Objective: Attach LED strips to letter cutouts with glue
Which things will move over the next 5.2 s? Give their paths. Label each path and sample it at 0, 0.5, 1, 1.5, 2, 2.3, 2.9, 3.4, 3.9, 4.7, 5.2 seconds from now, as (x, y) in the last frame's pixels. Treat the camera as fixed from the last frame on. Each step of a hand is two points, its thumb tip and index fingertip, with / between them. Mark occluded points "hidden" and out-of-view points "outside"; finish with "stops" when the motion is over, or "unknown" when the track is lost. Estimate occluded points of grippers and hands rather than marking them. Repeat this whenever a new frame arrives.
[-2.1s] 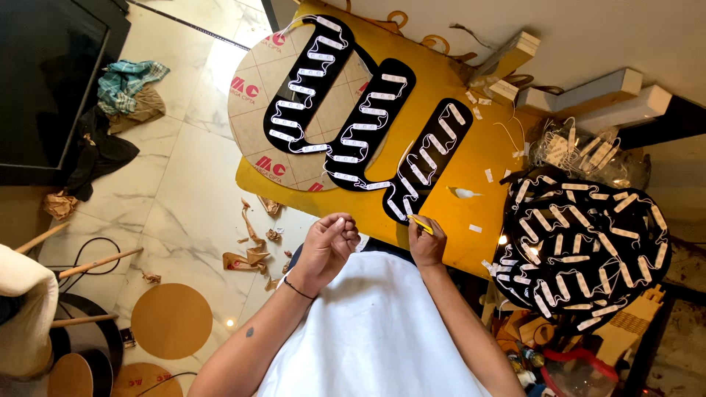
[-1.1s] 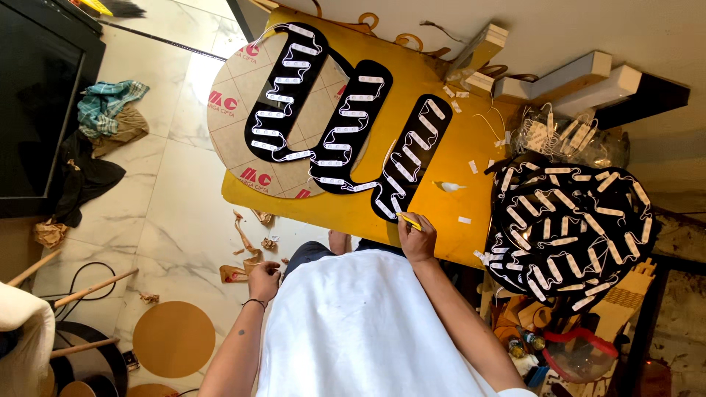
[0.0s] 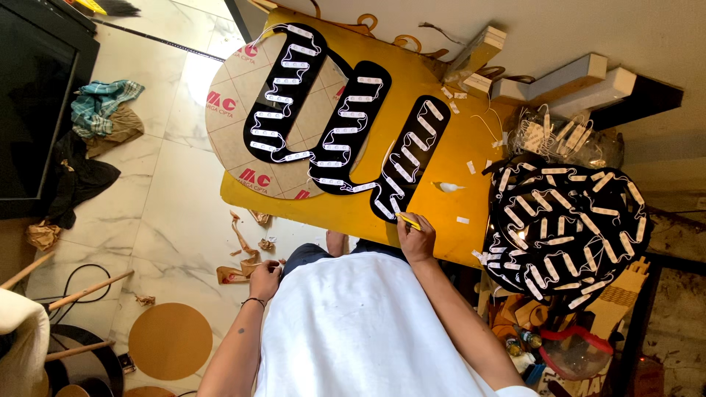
yellow utility knife: (409, 222) (408, 221) (408, 222) (430, 209) (478, 189) (488, 168) stops
left hand: (280, 266)/(279, 263) (280, 265)/(279, 262) (280, 266)/(278, 263) (279, 263)/(277, 260) (320, 252)/(319, 246) (342, 237)/(343, 234) (392, 225)/(392, 198) (394, 227)/(393, 200) (396, 224)/(393, 196) stops
right hand: (399, 214)/(399, 214) (399, 214)/(399, 214) (399, 215)/(399, 214) (414, 208)/(408, 212) (453, 203)/(468, 201) (459, 207)/(455, 208) (399, 197)/(400, 195) (399, 198)/(400, 197) (399, 194)/(402, 192) (414, 199)/(416, 198) (438, 187)/(444, 177)

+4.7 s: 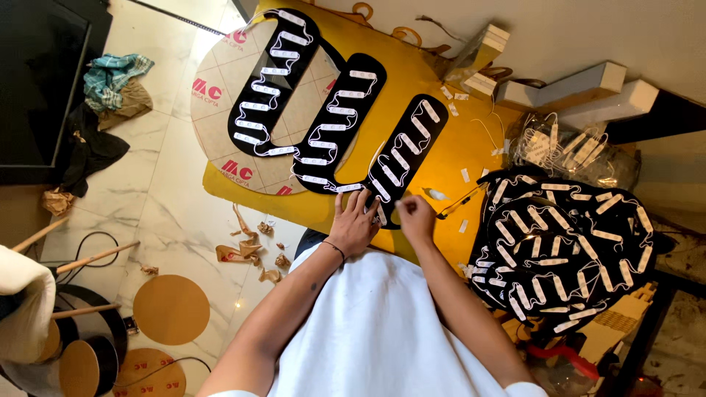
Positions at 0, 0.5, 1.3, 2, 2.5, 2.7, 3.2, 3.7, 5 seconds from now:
small white glue bottle: (436, 195) (431, 196) (426, 183) (413, 180) (412, 181) (422, 180) (410, 214) (393, 219) (393, 220)
right hand: (399, 206)/(401, 205) (425, 195)/(432, 185) (426, 181)/(427, 191) (408, 181)/(419, 183) (406, 181)/(415, 182) (417, 180)/(422, 184) (400, 217)/(402, 209) (386, 222)/(390, 214) (386, 223)/(389, 213)

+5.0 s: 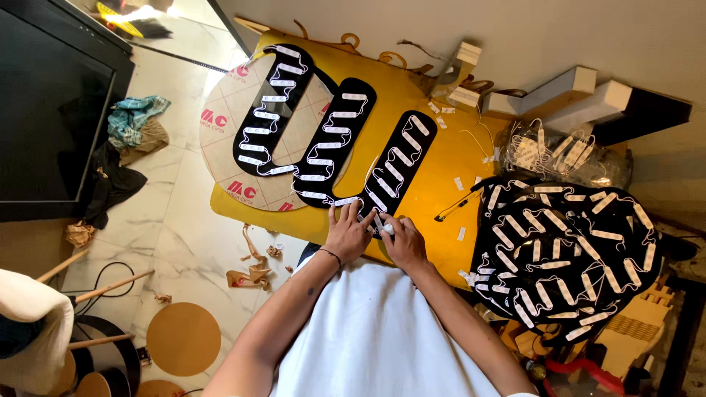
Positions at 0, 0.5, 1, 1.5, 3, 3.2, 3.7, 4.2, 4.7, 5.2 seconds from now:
small white glue bottle: (388, 228) (389, 231) (389, 231) (389, 229) (393, 224) (387, 228) (383, 231) (390, 229) (400, 227) (415, 229)
right hand: (382, 232)/(384, 222) (383, 233)/(386, 224) (383, 234)/(387, 226) (383, 232)/(388, 225) (387, 226)/(389, 223) (383, 232)/(381, 220) (380, 233)/(381, 225) (385, 232)/(387, 222) (391, 229)/(394, 223) (409, 235)/(411, 233)

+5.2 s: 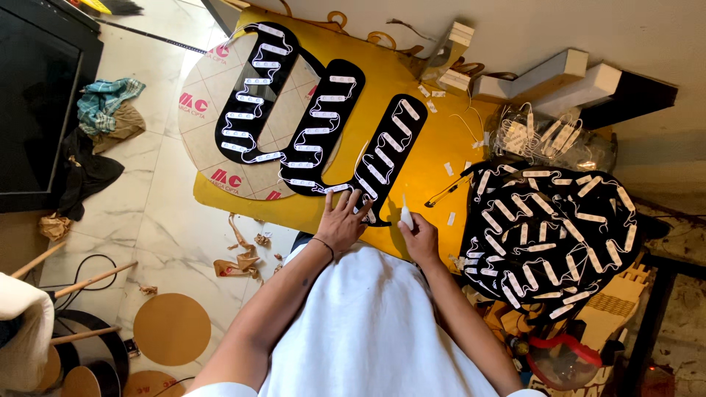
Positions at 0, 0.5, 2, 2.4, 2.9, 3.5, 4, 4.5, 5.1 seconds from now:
small white glue bottle: (406, 216) (399, 220) (409, 214) (409, 220) (403, 227) (408, 226) (416, 193) (413, 187) (412, 184)
right hand: (400, 222)/(402, 219) (395, 220)/(399, 221) (407, 217)/(409, 213) (407, 223)/(408, 221) (400, 228)/(404, 226) (407, 228)/(410, 223) (410, 196)/(419, 189) (403, 193)/(414, 182) (381, 201)/(384, 205)

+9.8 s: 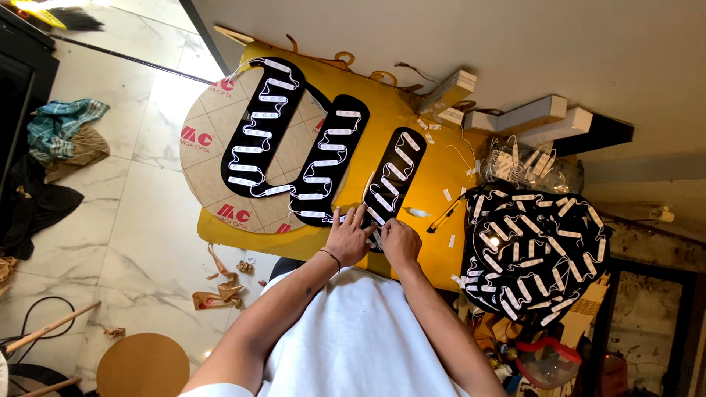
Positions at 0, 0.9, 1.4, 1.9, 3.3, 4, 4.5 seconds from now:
left hand: (371, 245)/(376, 227) (371, 245)/(376, 227) (371, 244)/(376, 227) (373, 237)/(378, 219) (248, 313)/(246, 307) (249, 316)/(247, 308) (253, 297)/(253, 291)
right hand: (387, 229)/(386, 229) (388, 230)/(383, 228) (389, 246)/(380, 228) (394, 242)/(381, 232) (390, 244)/(382, 231) stops

